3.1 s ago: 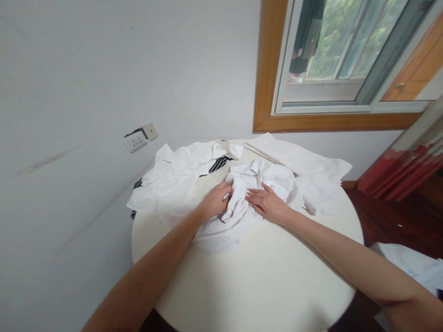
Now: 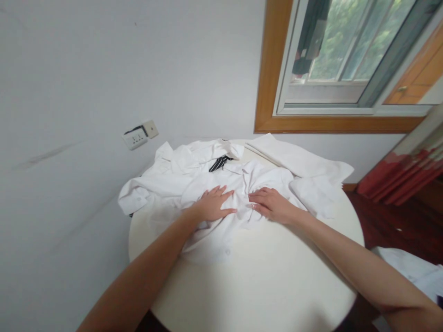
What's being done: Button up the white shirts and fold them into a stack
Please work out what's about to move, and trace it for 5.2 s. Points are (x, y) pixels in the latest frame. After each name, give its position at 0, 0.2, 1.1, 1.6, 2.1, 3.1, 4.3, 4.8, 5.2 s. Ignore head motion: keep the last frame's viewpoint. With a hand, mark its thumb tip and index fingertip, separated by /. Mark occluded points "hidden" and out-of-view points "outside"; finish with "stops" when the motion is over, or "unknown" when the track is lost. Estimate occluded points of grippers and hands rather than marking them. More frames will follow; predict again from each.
white button-up shirt: (242, 203) (245, 207) (245, 202) (246, 198) (246, 200) (248, 205) (271, 279) (262, 249) (259, 249)
left hand: (236, 211)/(233, 192) (234, 213)/(234, 200) (239, 186)/(236, 176) (243, 184)/(242, 179) (233, 205)/(245, 183) (219, 227)/(233, 210) (270, 267)/(270, 266) (251, 225)/(247, 204) (243, 227)/(244, 208)

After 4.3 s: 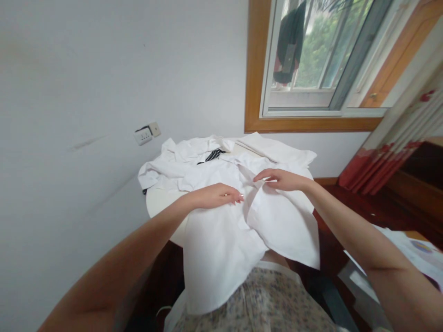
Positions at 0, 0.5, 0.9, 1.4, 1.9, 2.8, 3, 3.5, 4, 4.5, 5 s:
left hand: (240, 196)/(243, 203) (236, 193)/(234, 181) (230, 193)/(231, 183) (242, 202)/(242, 186) (229, 168)/(230, 165) (229, 171)/(229, 166) (229, 173)/(228, 167) (228, 174)/(226, 168) (228, 174)/(226, 168) (225, 173)/(220, 166) (226, 173)/(220, 166)
right hand: (267, 184)/(255, 182) (250, 172)/(251, 173) (246, 169)/(244, 170) (244, 186)/(245, 177) (233, 175)/(234, 169) (239, 173)/(238, 168) (239, 173)/(238, 168) (239, 175)/(241, 168) (242, 174)/(245, 166) (250, 168)/(251, 162) (241, 165)/(245, 161)

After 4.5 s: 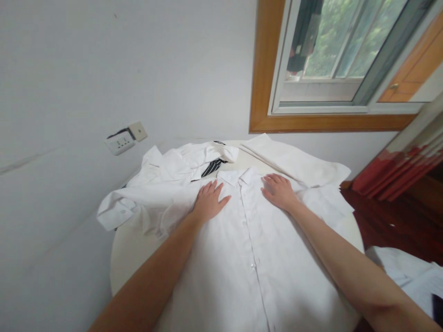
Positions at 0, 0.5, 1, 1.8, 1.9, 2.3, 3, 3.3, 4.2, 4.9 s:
white button-up shirt: (248, 244) (251, 244) (251, 245) (252, 248) (253, 248) (253, 250) (250, 246) (251, 241) (249, 235) (246, 231)
left hand: (229, 197)/(222, 184) (231, 197)/(223, 184) (216, 190)/(215, 182) (237, 194)/(239, 185) (237, 195)/(240, 185) (237, 195)/(242, 183) (237, 182)/(238, 178) (235, 182)/(236, 176) (235, 179)/(235, 177) (233, 178)/(234, 174)
right hand: (263, 189)/(263, 179) (251, 185)/(255, 176) (253, 185)/(256, 176) (244, 206)/(242, 191) (243, 206)/(242, 192) (242, 206)/(240, 192) (246, 180)/(241, 173) (244, 181)/(240, 176) (245, 178)/(243, 176) (244, 178)/(241, 174)

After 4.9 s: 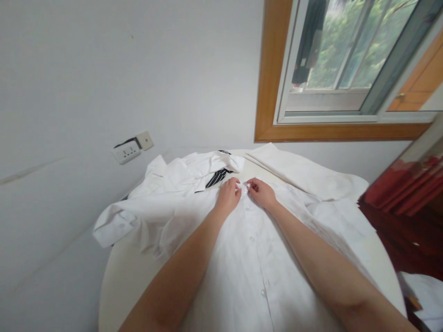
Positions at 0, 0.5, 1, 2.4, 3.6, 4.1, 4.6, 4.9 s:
left hand: (238, 190)/(240, 185) (245, 194)/(245, 191) (244, 192)/(242, 191) stops
right hand: (250, 189)/(247, 185) (251, 191)/(246, 184) (251, 189)/(249, 186) (248, 190)/(249, 195) (248, 189)/(248, 189) (245, 192)/(246, 192) stops

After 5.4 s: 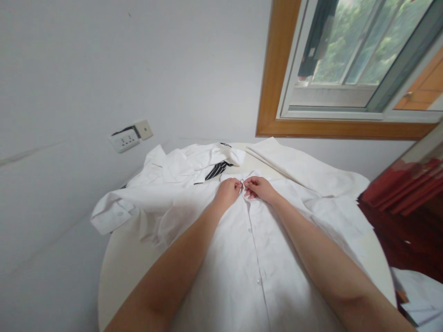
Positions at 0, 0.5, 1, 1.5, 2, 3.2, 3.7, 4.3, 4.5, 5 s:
left hand: (239, 185)/(241, 188) (240, 182)/(240, 189) (238, 184)/(240, 187) (238, 184)/(240, 186) (238, 184)/(239, 186) (238, 183)/(239, 184) (235, 183)/(238, 183) (220, 179)/(217, 178) (221, 176)/(216, 181) (223, 180)/(222, 177)
right hand: (245, 185)/(244, 186) (244, 186)/(243, 188) (244, 187)/(242, 188) (243, 183)/(245, 185) (244, 186)/(244, 185) (245, 188)/(243, 185) (251, 186)/(245, 182) (264, 184)/(264, 179) (260, 185)/(263, 175) (258, 186)/(258, 177)

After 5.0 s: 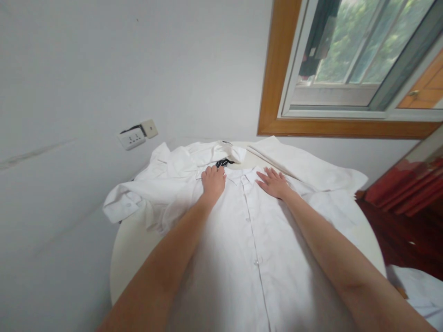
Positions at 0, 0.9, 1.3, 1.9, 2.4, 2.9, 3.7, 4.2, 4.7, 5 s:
white button-up shirt: (252, 237) (253, 247) stops
left hand: (224, 176)/(224, 173) (240, 194)/(244, 192) (244, 195)/(244, 194) (244, 194)/(242, 195) (244, 191)/(244, 192) (242, 192)/(241, 193) (243, 189)/(242, 196) stops
right hand: (257, 182)/(258, 173) (251, 196)/(251, 198) (254, 195)/(252, 198) (249, 194)/(248, 194) stops

